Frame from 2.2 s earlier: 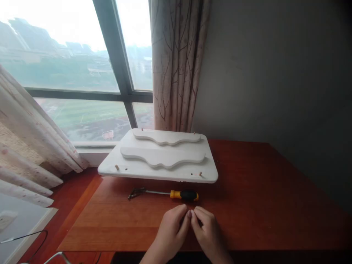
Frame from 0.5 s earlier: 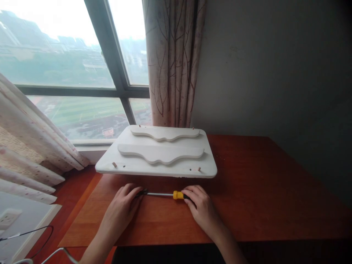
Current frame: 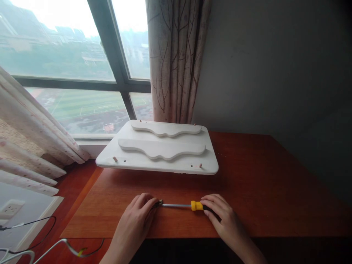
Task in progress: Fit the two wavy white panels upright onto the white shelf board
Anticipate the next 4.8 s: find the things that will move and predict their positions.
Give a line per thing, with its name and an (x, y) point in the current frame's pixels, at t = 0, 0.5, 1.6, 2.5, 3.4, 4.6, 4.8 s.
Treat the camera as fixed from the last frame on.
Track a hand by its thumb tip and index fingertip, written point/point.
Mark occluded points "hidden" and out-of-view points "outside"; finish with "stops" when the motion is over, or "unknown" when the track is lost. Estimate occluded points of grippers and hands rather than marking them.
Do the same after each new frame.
white shelf board: (162, 144) (162, 144) (161, 145) (171, 151) (179, 160) stops
wavy white panel: (166, 130) (166, 130) (166, 130) (173, 135) (182, 142) stops
wavy white panel: (162, 150) (162, 150) (162, 150) (171, 157) (181, 168) stops
left hand: (153, 207)/(159, 203) (158, 210)/(164, 205) (113, 164)/(112, 157) (123, 172)/(124, 170) (131, 187)/(133, 182) stops
right hand: (208, 209)/(200, 204) (213, 213)/(205, 204) (203, 166)/(201, 163) (217, 172)/(216, 176) (232, 186)/(232, 189) (233, 190)/(232, 193) (233, 191)/(233, 192)

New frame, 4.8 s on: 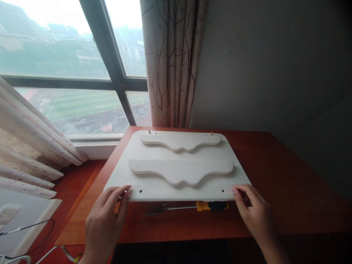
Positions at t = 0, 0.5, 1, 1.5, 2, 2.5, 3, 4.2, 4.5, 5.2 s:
wavy white panel: (181, 143) (181, 143) (181, 143) (182, 143) (182, 139) (182, 133) (182, 127) (182, 129) stops
left hand: (129, 194)/(130, 188) (126, 188)/(126, 180) (143, 145)/(141, 137) (149, 143)/(149, 136) (147, 142)/(148, 135) (147, 134)/(149, 131) (150, 127)/(149, 124) (151, 130)/(150, 127) stops
right hand: (236, 191)/(235, 193) (239, 187)/(236, 184) (224, 148)/(223, 141) (217, 143)/(216, 137) (218, 141)/(216, 137) (218, 136)/(215, 133) (217, 131)/(213, 127) (216, 133)/(214, 129) stops

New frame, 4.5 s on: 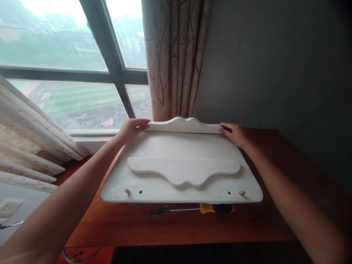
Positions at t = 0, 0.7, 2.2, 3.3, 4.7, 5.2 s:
wavy white panel: (185, 170) (185, 170) (185, 170) (185, 169) (185, 156) (189, 172)
left hand: (151, 127)/(150, 123) (151, 127)/(149, 123) (138, 148)/(139, 146) (136, 172)/(140, 167) (140, 159)/(143, 154) (133, 176)/(135, 168)
right hand: (220, 130)/(217, 126) (219, 131)/(217, 126) (232, 152)/(229, 145) (237, 172)/(234, 165) (233, 160)/(230, 154) (246, 177)/(241, 170)

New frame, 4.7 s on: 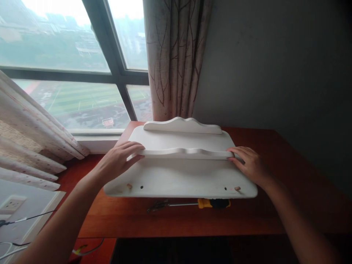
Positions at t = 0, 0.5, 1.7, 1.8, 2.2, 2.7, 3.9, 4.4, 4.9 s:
wavy white panel: (185, 154) (187, 168) (187, 180) (187, 181) (187, 182) (187, 182) (187, 181) stops
left hand: (142, 156)/(144, 151) (135, 171)/(137, 164) (129, 184)/(131, 174) (128, 184)/(131, 174) (127, 185)/(130, 174) (127, 186)/(131, 176) (128, 186)/(131, 176) (129, 186)/(132, 174) (126, 184)/(129, 173)
right hand: (231, 158)/(227, 153) (242, 173)/(238, 167) (248, 189)/(243, 180) (248, 188)/(243, 180) (248, 189)/(243, 180) (249, 189)/(243, 180) (252, 189)/(246, 179) (251, 190)/(245, 179) (248, 187)/(241, 177)

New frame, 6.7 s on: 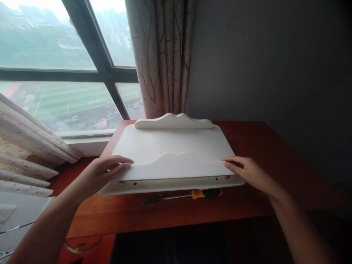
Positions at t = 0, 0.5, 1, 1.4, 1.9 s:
wavy white panel: (177, 167) (179, 168) (179, 177) stops
left hand: (130, 168)/(131, 167) (128, 169)/(130, 167) (120, 182)/(123, 174) (121, 187)/(124, 177) (121, 188)/(124, 178)
right hand: (224, 163)/(219, 161) (228, 166)/(225, 163) (234, 177)/(231, 170) (235, 180)/(231, 173) (233, 180)/(229, 174)

